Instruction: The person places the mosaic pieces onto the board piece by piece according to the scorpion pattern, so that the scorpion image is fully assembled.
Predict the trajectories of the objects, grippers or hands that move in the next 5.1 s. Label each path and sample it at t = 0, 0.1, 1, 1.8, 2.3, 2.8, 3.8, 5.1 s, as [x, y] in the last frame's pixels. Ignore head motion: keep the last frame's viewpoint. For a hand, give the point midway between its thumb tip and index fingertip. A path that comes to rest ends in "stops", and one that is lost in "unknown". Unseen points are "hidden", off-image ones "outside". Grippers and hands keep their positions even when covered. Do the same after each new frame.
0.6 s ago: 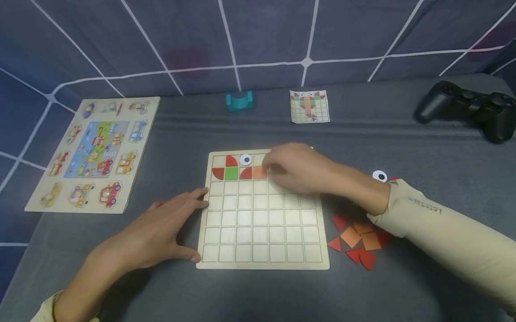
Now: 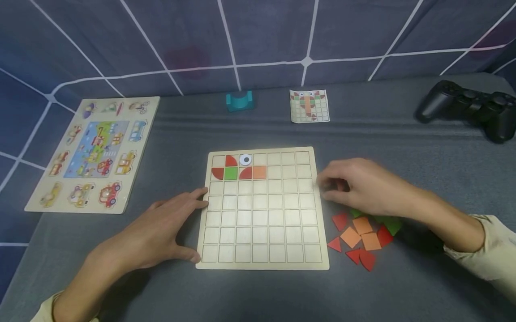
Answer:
red quarter-circle tile: [340, 221] [340, 221] [340, 219] [337, 218] [338, 216] [340, 221] [314, 192] [273, 171]
right hand: [321, 195] [324, 204] [340, 226] [338, 223] [336, 224] [335, 227] [308, 195] [271, 174]

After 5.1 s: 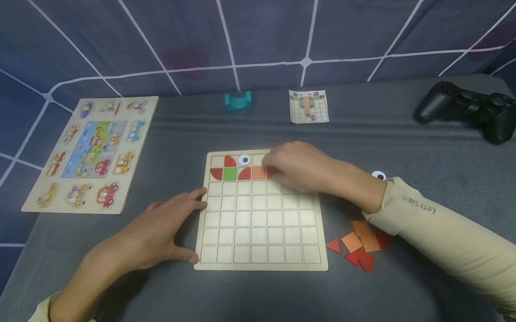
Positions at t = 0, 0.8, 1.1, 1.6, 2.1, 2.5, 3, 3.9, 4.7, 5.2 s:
round white eye piece: [378, 176] [378, 176] [378, 176] [378, 176] [376, 175] [374, 175] [332, 165] [271, 156] stops
right hand: [270, 174] [303, 171] [340, 174] [376, 173] [373, 177] [372, 178] [327, 168] [268, 159] [271, 162] [272, 162]

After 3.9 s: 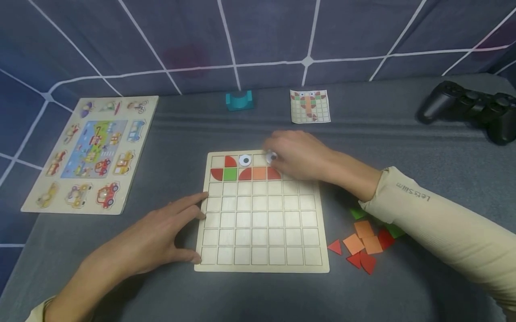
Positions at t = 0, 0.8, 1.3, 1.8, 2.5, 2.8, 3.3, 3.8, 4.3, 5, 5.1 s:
red quarter-circle tile: [387, 195] [387, 195] [387, 195] [387, 195] [387, 195] [387, 193] [387, 192] [377, 184] [314, 161] [289, 158] [288, 158]
right hand: [269, 160] [272, 163] [273, 163] [311, 177] [390, 196] [388, 197] [388, 198] [378, 189] [314, 167] [286, 160] [287, 160]

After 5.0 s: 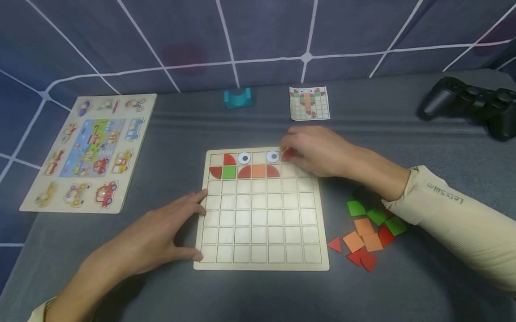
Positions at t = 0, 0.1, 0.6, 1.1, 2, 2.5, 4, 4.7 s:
green square tile: [377, 216] [377, 216] [377, 216] [377, 216] [377, 216] [377, 216] [375, 208] [371, 203]
right hand: [286, 158] [286, 158] [287, 159] [303, 159] [399, 186] [402, 191] [368, 216] [369, 210]

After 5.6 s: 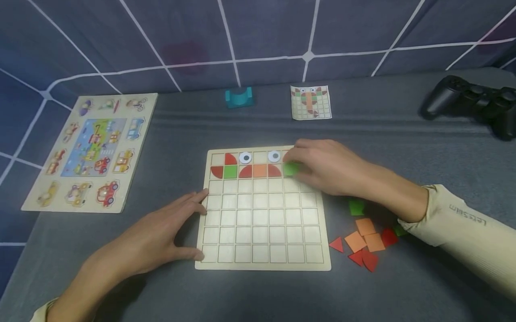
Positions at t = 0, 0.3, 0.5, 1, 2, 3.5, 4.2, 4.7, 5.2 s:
red quarter-circle tile: hidden hidden hidden hidden [392, 204] [373, 196] [315, 174] [304, 168] [304, 168]
right hand: [290, 170] [289, 169] [289, 169] [291, 169] [380, 205] [370, 202] [311, 180] [300, 170] [300, 168]

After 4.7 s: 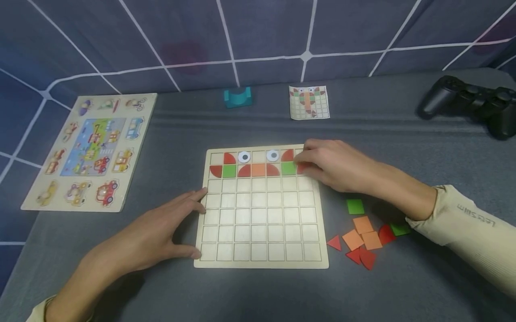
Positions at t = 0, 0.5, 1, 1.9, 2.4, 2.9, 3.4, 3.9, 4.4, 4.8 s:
green square tile: [355, 207] [355, 207] [355, 207] [355, 207] [355, 207] [355, 206] [349, 200] [298, 191] [250, 184] [243, 185]
right hand: [298, 169] [298, 167] [300, 166] [349, 216] [356, 213] [354, 211] [348, 206] [299, 197] [247, 187] [244, 188]

